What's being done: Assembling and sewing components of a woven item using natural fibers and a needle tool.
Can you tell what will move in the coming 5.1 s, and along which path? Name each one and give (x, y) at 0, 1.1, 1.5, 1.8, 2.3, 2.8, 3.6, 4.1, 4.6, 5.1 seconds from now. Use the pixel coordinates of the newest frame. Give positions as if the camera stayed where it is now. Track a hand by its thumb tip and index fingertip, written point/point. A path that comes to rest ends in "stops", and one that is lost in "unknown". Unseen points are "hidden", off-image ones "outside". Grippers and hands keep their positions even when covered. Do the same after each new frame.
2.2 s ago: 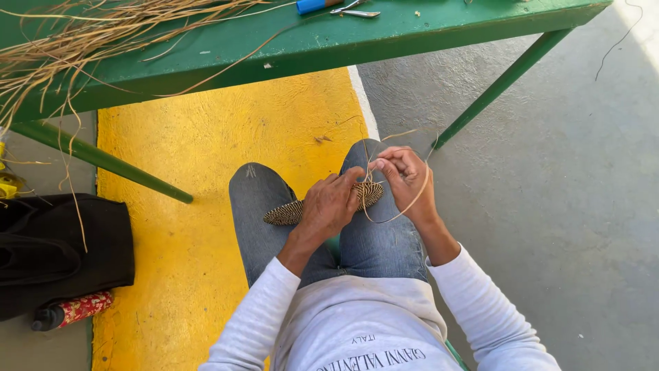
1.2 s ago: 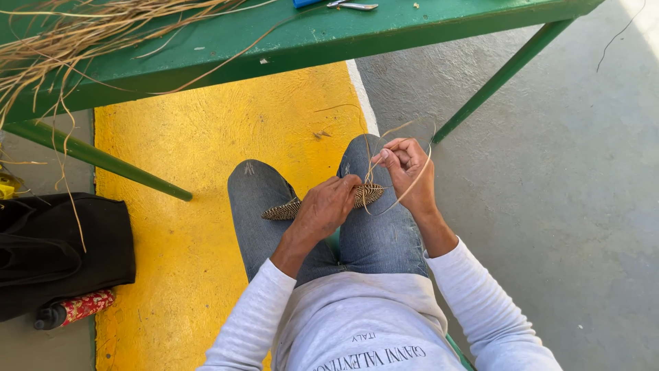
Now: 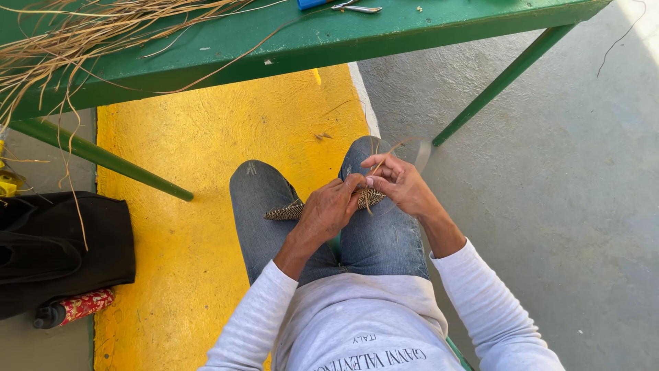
long tan sewing fiber: (412, 142) (387, 134) (385, 133) (387, 134) (391, 134) (401, 150) (362, 151) (443, 228) (420, 168) (450, 175)
left hand: (362, 195)/(360, 185) (350, 180)/(352, 175) (353, 177)/(350, 173) (357, 182)/(357, 176) (356, 176)/(354, 174) (366, 199)/(366, 193) (361, 195)/(372, 177) (359, 192)/(371, 175) (360, 191)/(369, 177) (353, 183)/(358, 159)
right hand: (368, 180)/(364, 165) (362, 183)/(363, 175) (355, 232)/(356, 226) (366, 182)/(370, 173) (392, 188)/(392, 177) (380, 175)/(379, 174) (370, 218)/(364, 212) (359, 250)/(351, 244) (359, 225)/(355, 218) (366, 245)/(366, 221)

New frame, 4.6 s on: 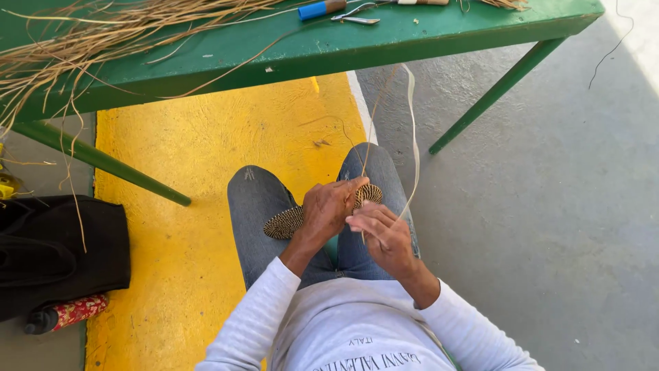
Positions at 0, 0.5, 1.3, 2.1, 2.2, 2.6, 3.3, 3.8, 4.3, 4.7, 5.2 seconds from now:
oval woven fiber piece: (322, 212) (321, 208) (303, 164) (306, 185) (313, 188) (327, 189) (360, 196) stops
small knife with taped wooden handle: (416, 2) (416, 2) (416, 2) outside outside (406, 13) (395, 221) (379, 238) (379, 232) (377, 234) (385, 226)
long tan sewing fiber: (416, 170) (444, 177) (440, 176) (214, 150) (220, 141) (321, 270) (291, 164) (296, 246) (365, 321) (360, 323) (365, 320)
left hand: (357, 193)/(365, 178) (350, 184)/(355, 160) (303, 202)/(311, 194) (265, 225)/(271, 209) (271, 227)/(280, 214) (288, 218)/(293, 203) (341, 231)/(342, 210) (347, 240)/(348, 219) stops
right hand: (356, 226)/(351, 219) (363, 245)/(363, 222) (317, 218)/(311, 204) outside outside (402, 16)/(401, 2) (387, 218)/(382, 190) (364, 240)/(365, 210) (365, 235)/(367, 203) (363, 239)/(365, 212) (373, 230)/(374, 201)

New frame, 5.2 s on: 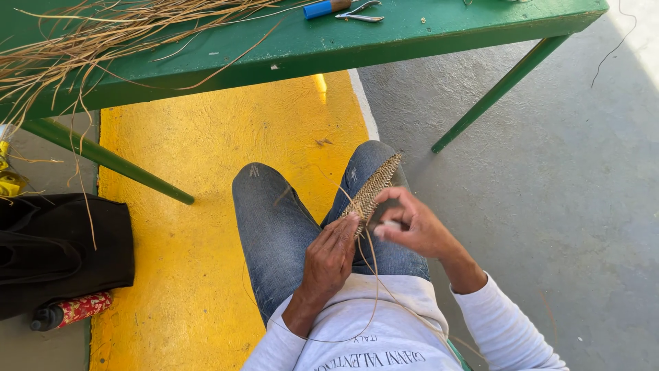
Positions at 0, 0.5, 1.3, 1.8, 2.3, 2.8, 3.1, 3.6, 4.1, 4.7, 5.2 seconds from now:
small knife with taped wooden handle: (393, 226) (390, 230) (399, 222) (394, 226) (400, 219) (402, 217) (403, 215) (394, 220) (393, 220) (395, 221) (399, 216)
long tan sewing fiber: (372, 319) (370, 314) (373, 312) (371, 311) (374, 312) stops

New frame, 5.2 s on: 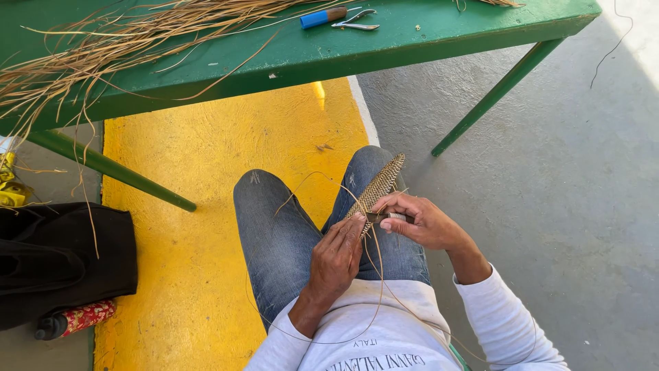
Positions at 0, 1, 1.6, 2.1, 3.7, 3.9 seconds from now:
oval woven fiber piece: (373, 194) (375, 194) (370, 194) (366, 195) (369, 216) (362, 217)
small knife with taped wooden handle: (397, 217) (407, 213) (404, 203) (380, 206) hidden outside
long tan sewing fiber: (378, 309) (378, 310) (369, 305) (368, 298) hidden (378, 141)
left hand: (359, 238)/(361, 217) (361, 238)/(363, 216) (355, 235)/(354, 213) (357, 233)/(351, 209) (326, 228)/(331, 216) (313, 229)/(317, 217)
right hand: (383, 226)/(376, 208) (397, 222)/(388, 200) (380, 203)/(376, 197) (354, 210)/(355, 209) unknown

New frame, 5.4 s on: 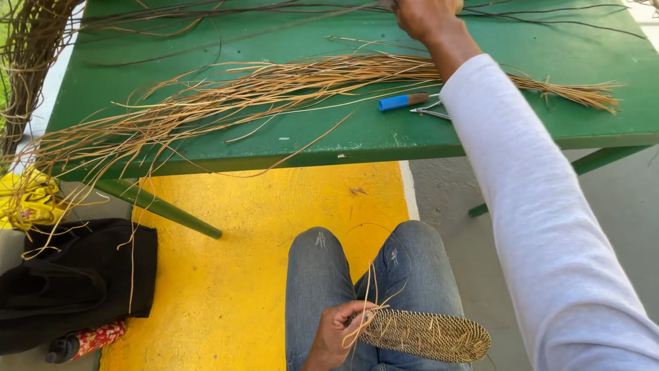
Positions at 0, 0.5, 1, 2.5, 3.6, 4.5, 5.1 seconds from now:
oval woven fiber piece: (422, 335) (402, 323) (405, 349) (400, 349) stops
small knife with taped wooden handle: hidden hidden hidden (489, 331) (575, 308) (582, 111) hidden
long tan sewing fiber: (371, 278) (333, 258) hidden (469, 357) stops
long dark fiber strand: hidden hidden hidden (398, 311) (336, 331) (207, 98) (252, 51)
left hand: (369, 313)/(377, 309) (352, 307)/(358, 299) (354, 328)/(349, 317) (368, 310)/(375, 289) outside (140, 116)/(182, 103) (196, 68)/(226, 63)

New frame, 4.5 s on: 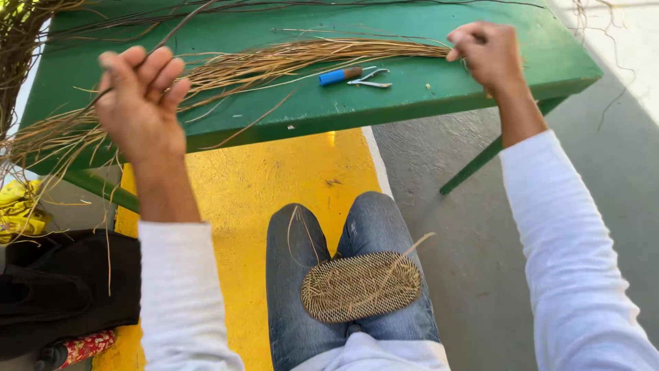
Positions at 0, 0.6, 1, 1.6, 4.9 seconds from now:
small knife with taped wooden handle: (477, 49) hidden hidden hidden (563, 147)
long dark fiber strand: (154, 49) (195, 21) (205, 27) (209, 33) hidden
long dark fiber strand: hidden hidden (372, 12) (368, 8) (544, 137)
left hand: (98, 60)/(135, 56) (148, 36)/(175, 33) (159, 37)/(187, 36) (165, 45)/(191, 42) (18, 284)/(27, 279)
right hand: (461, 32)/(456, 35) outside outside (384, 8)/outside (563, 108)/(550, 102)

